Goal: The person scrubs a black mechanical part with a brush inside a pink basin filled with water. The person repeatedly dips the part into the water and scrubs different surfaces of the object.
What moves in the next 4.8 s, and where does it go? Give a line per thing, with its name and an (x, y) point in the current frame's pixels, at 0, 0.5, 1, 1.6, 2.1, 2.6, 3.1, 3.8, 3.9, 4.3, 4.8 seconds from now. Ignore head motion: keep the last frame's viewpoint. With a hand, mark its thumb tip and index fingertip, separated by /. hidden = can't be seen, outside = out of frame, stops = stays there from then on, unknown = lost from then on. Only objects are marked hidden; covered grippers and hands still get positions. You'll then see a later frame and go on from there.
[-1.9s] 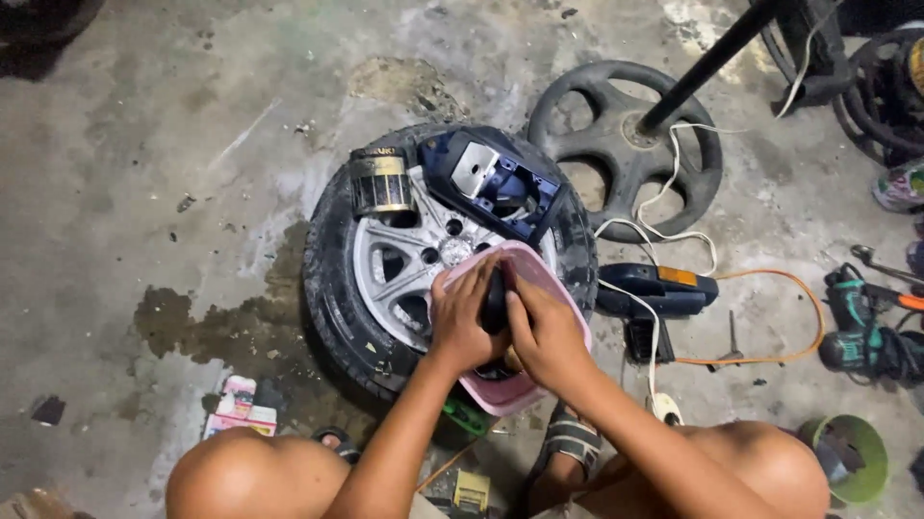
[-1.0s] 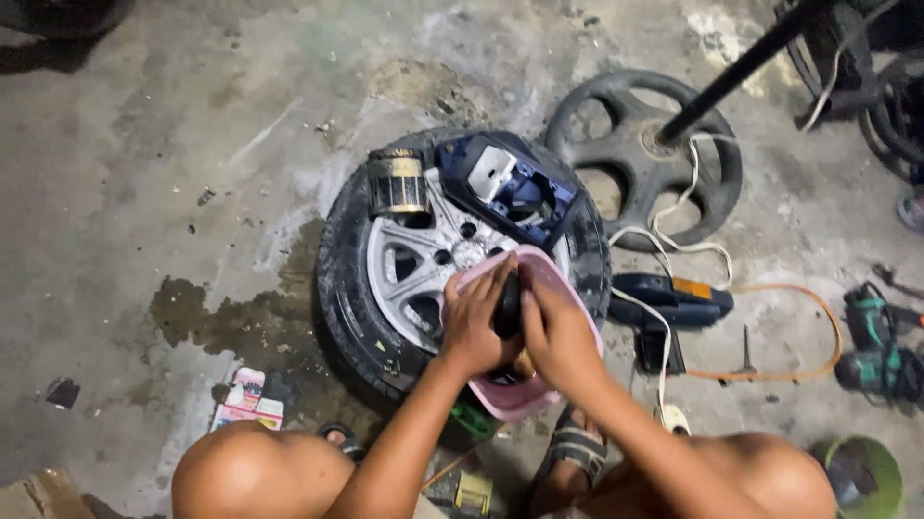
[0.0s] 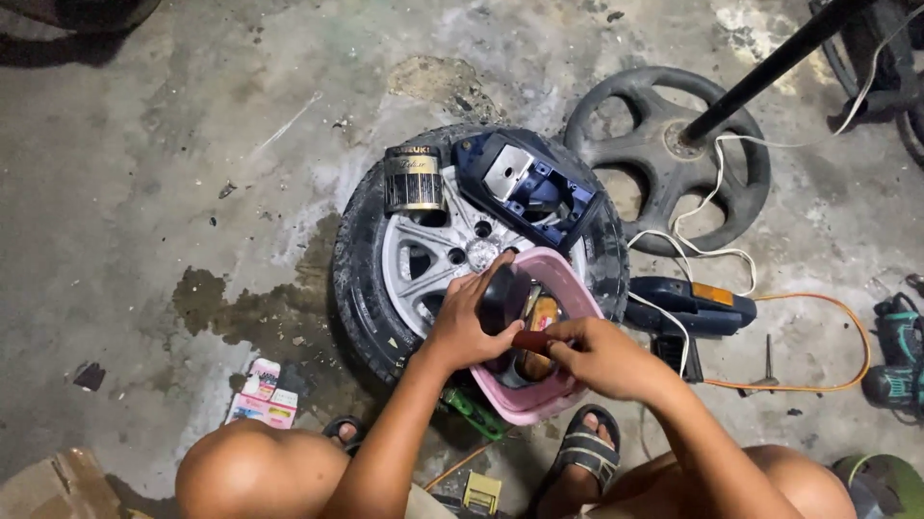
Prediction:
reddish-brown sanding pad: (534, 342) (539, 322) (544, 305) (495, 277) (491, 274) (492, 276) (499, 291) (504, 270) (505, 290) (509, 286) (498, 285)
left hand: (518, 329)/(507, 252) (518, 333)/(497, 256) (516, 333)/(499, 261) (514, 329)/(494, 271) (516, 332)/(500, 280) (520, 336)/(503, 281) (522, 338)/(508, 283) (515, 331)/(501, 283) (520, 333)/(510, 291) (524, 340)/(502, 280) (518, 328)/(511, 288)
right hand: (551, 353)/(534, 351) (540, 328)/(549, 330) (548, 326)/(547, 311) (496, 312)/(488, 275) (494, 297)/(478, 259) (495, 310)/(482, 272) (483, 359)/(495, 293) (468, 337)/(493, 265) (462, 370)/(487, 292) (466, 345)/(489, 270) (464, 348)/(482, 280)

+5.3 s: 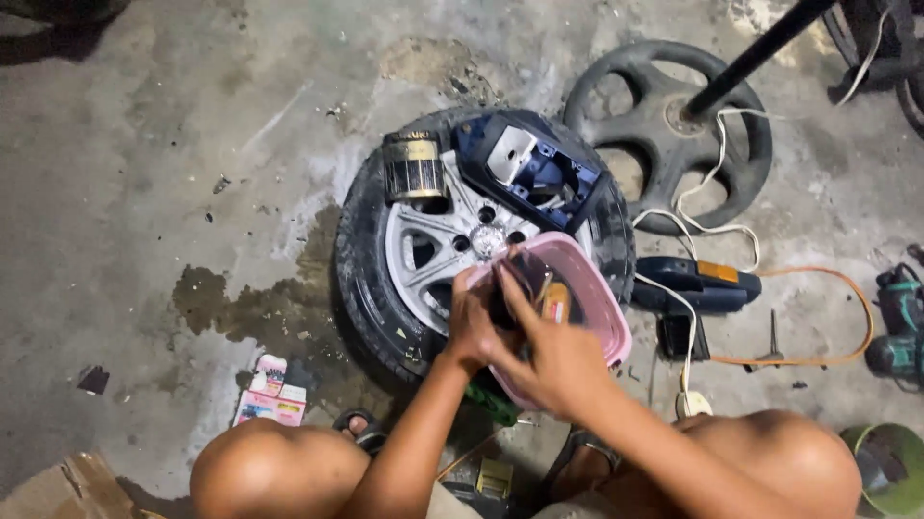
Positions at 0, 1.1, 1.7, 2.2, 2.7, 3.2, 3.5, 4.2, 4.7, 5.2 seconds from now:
reddish-brown sanding pad: (521, 275) (519, 275) (569, 292) (556, 283) (540, 274) (523, 263) (517, 269) (527, 272) (529, 277) (563, 299)
left hand: (525, 324)/(518, 278) (521, 311)/(515, 260) (533, 309)/(517, 259) (531, 314)/(518, 243) (545, 314)/(528, 241) (528, 313)/(527, 267) (528, 304)/(522, 264) (537, 347)/(522, 265) (532, 320)/(526, 284) (543, 317)/(529, 255)
right hand: (478, 350)/(495, 277) (502, 313)/(511, 256) (573, 318)/(568, 300) (571, 337)/(575, 348) (542, 323)/(542, 284) (498, 311)/(516, 246) (493, 318)/(512, 248) (497, 327)/(523, 261) (502, 333)/(519, 263) (558, 328)/(566, 312)

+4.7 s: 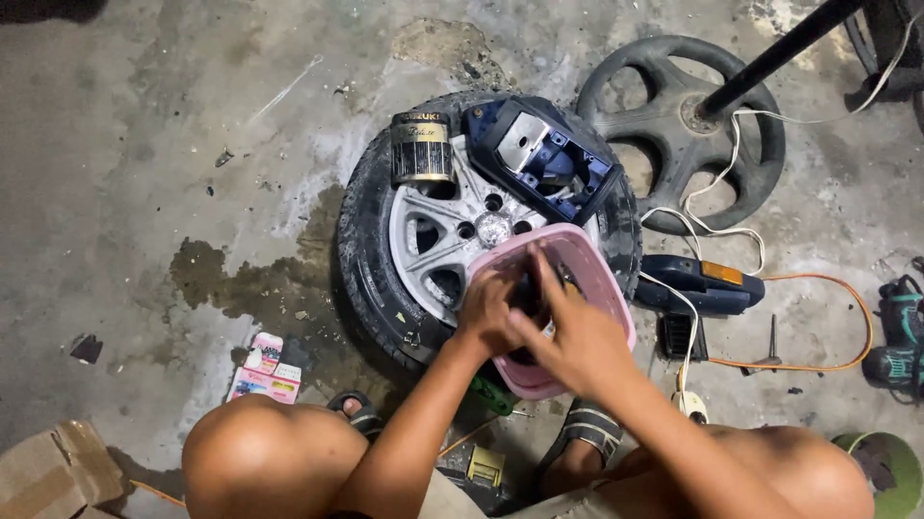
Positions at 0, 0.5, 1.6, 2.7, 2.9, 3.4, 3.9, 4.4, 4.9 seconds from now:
reddish-brown sanding pad: (537, 265) (568, 291) (566, 265) (533, 239) (537, 244) (538, 240) (539, 237) (549, 235) hidden
left hand: (536, 310)/(532, 273) (549, 308)/(537, 243) (544, 303)/(536, 231) (523, 300)/(526, 274) (533, 307)/(535, 274) (542, 283)/(545, 264) (547, 289)/(542, 249) (550, 306)/(538, 240) (552, 302)/(535, 233)
right hand: (507, 321)/(527, 251) (563, 319)/(571, 304) (574, 298)/(570, 237) (539, 309)/(538, 246) (546, 310)/(540, 243) (546, 307)/(544, 241) (546, 307)/(546, 241) (555, 313)/(549, 240) (592, 350)/(581, 320)

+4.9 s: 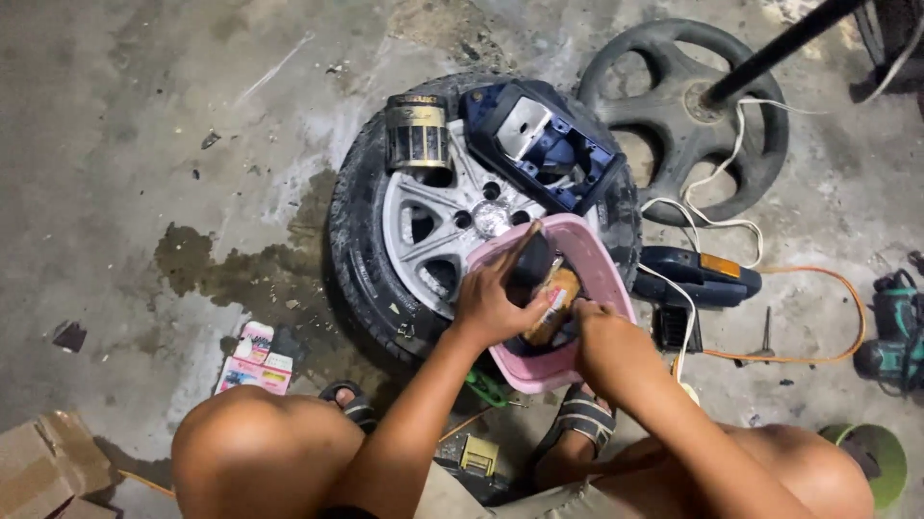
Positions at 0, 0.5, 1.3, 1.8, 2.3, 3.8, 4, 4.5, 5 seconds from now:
reddish-brown sanding pad: hidden hidden (543, 255) (541, 248) (537, 239) hidden hidden (588, 284) (536, 232)
left hand: (551, 296)/(536, 224) (549, 295)/(541, 220) (539, 292)/(535, 256) (542, 287)/(531, 274) (542, 297)/(527, 233) (552, 292)/(537, 227) (553, 295)/(543, 220) (552, 295)/(543, 222) (559, 295)/(540, 258)
right hand: (587, 344)/(577, 313) (578, 350)/(574, 348) (540, 332)/(527, 272) (538, 317)/(525, 268) (542, 297)/(530, 251) (597, 285)/(584, 247) (570, 333)/(571, 325) (612, 305)/(573, 281) (556, 290)/(537, 243)

